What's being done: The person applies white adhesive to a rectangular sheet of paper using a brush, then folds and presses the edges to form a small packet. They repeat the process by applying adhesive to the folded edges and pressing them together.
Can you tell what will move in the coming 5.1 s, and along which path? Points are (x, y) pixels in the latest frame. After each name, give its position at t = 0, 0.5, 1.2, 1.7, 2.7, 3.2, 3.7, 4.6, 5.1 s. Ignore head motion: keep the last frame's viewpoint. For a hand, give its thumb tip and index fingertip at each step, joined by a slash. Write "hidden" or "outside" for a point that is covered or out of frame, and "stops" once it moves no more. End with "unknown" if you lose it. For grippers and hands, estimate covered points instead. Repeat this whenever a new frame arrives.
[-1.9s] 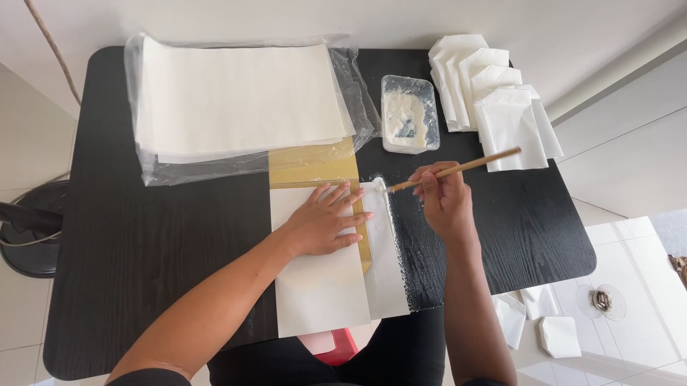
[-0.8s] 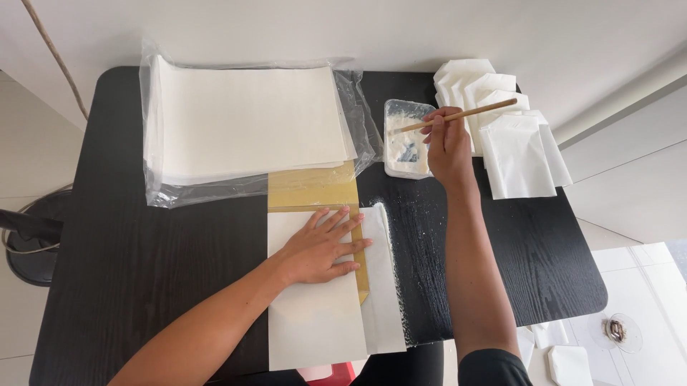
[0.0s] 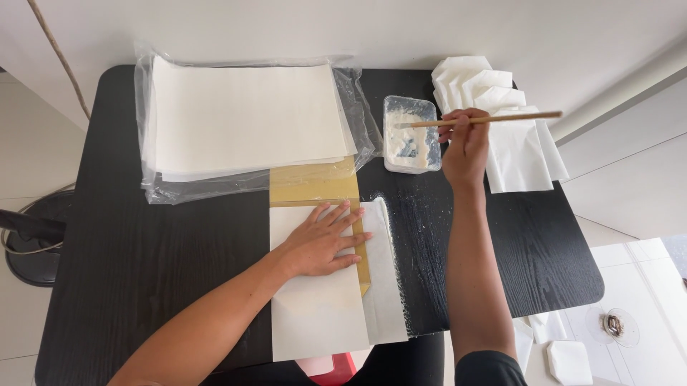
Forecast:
wooden-handled glue brush: (479, 120) (508, 192) (487, 245) (466, 243) (461, 239) (468, 233) (459, 235) (489, 264) (466, 275)
left hand: (361, 260)/(367, 241) (360, 261)/(366, 242) (359, 264)/(368, 244) (359, 262)/(368, 250) (357, 259)/(370, 256) (358, 258)/(370, 255) (358, 261)/(366, 240) (360, 271)/(371, 263) (359, 272)/(371, 263)
right hand: (466, 116)/(456, 115) (490, 183)/(484, 183) (464, 241)/(456, 238) (441, 238)/(436, 238) (436, 239)/(430, 234) (441, 225)/(435, 221) (435, 232)/(429, 228) (449, 251)/(450, 250) (432, 260)/(432, 258)

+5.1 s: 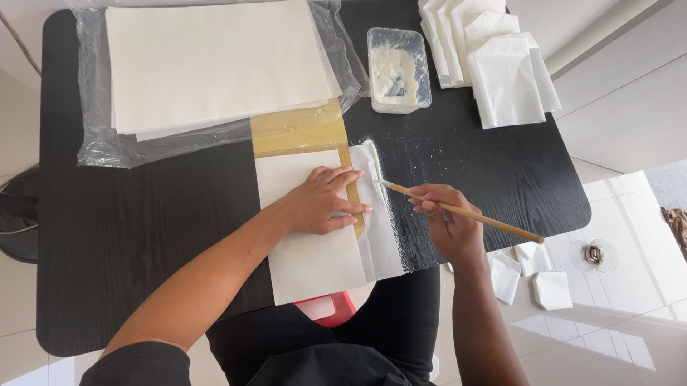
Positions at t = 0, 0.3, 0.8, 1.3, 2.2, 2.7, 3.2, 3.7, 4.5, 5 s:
wooden-handled glue brush: (460, 211) (458, 216) (458, 201) (461, 220) (505, 109) (452, 49) (525, 71) (522, 248) (503, 270) (497, 267)
left hand: (353, 220)/(365, 212) (352, 220)/(364, 212) (352, 218)/(365, 211) (351, 216)/(364, 209) (352, 220)/(362, 213) (358, 216)/(368, 210) (363, 217)/(373, 212) (362, 227)/(370, 214) (358, 243)/(381, 250) (350, 238)/(376, 255)
right hand: (426, 200)/(426, 197) (422, 203)/(423, 200) (424, 202)/(422, 206) (430, 214)/(425, 217) (476, 96)/(461, 97) (433, 48)/(428, 58) (505, 62)/(486, 70) (490, 239)/(466, 236) (474, 258)/(453, 256) (465, 257)/(446, 256)

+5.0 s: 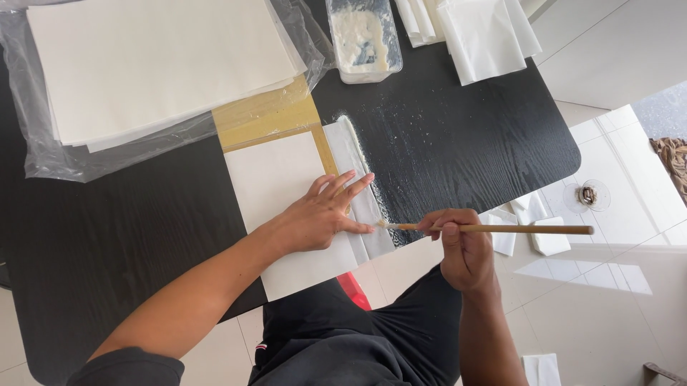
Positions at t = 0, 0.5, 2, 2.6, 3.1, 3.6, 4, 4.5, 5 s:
wooden-handled glue brush: (485, 228) (479, 223) (512, 229) (461, 201) (471, 206) (437, 154) (411, 105) (396, 69) (421, 119)
left hand: (338, 220)/(366, 232) (335, 215)/(362, 231) (341, 217)/(366, 217) (354, 221)/(342, 162) (353, 222)/(340, 163) (352, 221)/(339, 161) stops
right hand: (452, 223)/(434, 225) (447, 220)/(432, 227) (471, 233)/(454, 238) (430, 199)/(419, 202) (439, 215)/(432, 226) (411, 168)/(407, 180) (391, 119)/(386, 129) (374, 82)/(371, 88) (392, 116)/(386, 116)

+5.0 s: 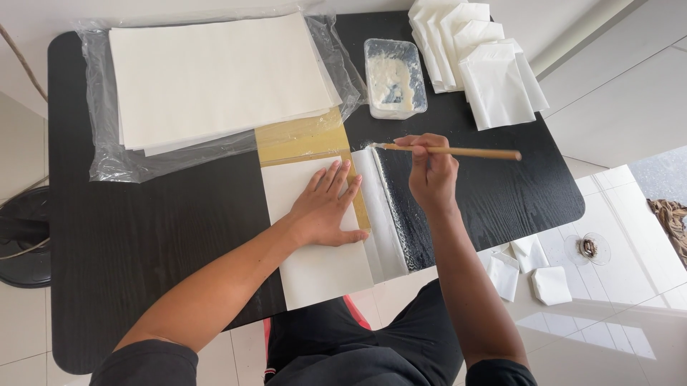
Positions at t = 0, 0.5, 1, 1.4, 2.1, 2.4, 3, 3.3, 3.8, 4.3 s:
wooden-handled glue brush: (444, 150) (437, 165) (445, 182) (455, 195) (485, 245) (536, 254) (484, 239) (478, 240) (453, 185) (435, 143)
right hand: (418, 144)/(412, 145) (412, 158)/(403, 154) (421, 178)/(408, 179) (428, 194)/(416, 202) (456, 251)/(443, 257) (487, 253)/(464, 250) (449, 240)/(435, 244) (447, 250)/(437, 256) (425, 201)/(418, 209) (404, 153)/(400, 160)

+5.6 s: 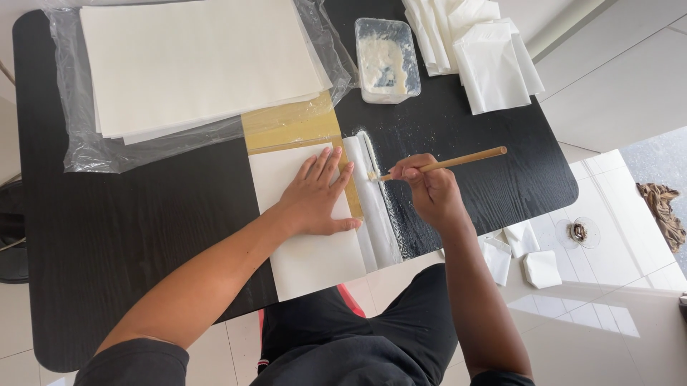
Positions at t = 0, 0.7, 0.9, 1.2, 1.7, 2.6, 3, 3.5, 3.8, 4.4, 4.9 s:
wooden-handled glue brush: (438, 165) (442, 199) (444, 206) (469, 210) (504, 75) (415, 99) stops
left hand: (361, 225)/(350, 168) (362, 225)/(351, 168) (363, 226)/(351, 168) (362, 227)/(351, 168) (360, 224)/(350, 166) (359, 222)/(348, 164) (358, 217)/(333, 154) (343, 221)/(306, 154) (342, 219)/(304, 152) (340, 208)/(308, 158) (332, 228)/(309, 182)
right hand: (408, 165)/(401, 176) (416, 215)/(411, 223) (421, 226)/(416, 235) (442, 230)/(433, 238) (460, 67)/(462, 62) (455, 108)/(425, 90) (365, 134)/(344, 130) (353, 137)/(346, 140) (349, 144)/(352, 148) (370, 159)/(365, 169) (389, 188)/(366, 171)

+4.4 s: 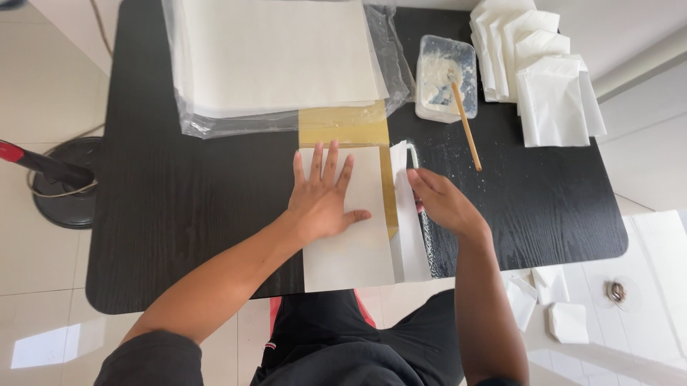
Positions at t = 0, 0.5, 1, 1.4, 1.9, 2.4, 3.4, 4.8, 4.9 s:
folded white paper sheet: (359, 217) (359, 213) (356, 213) (360, 211) (358, 212) (356, 212) (354, 197) (356, 191) (359, 190)
left hand: (372, 214)/(350, 160) (361, 231)/(346, 183) (390, 219)/(378, 165) (395, 220)/(382, 160) (387, 228)/(385, 164) (394, 193)/(382, 163) (382, 251)/(382, 215) (361, 263)/(329, 207) (354, 249)/(328, 204)
right hand: (411, 171)/(403, 180) (424, 203)/(404, 182) (409, 204)/(402, 179) (415, 174)/(409, 177) (405, 202)/(394, 182) (393, 218)/(390, 191) (399, 194)/(392, 174) (396, 247)/(394, 206) (391, 222)/(386, 195)

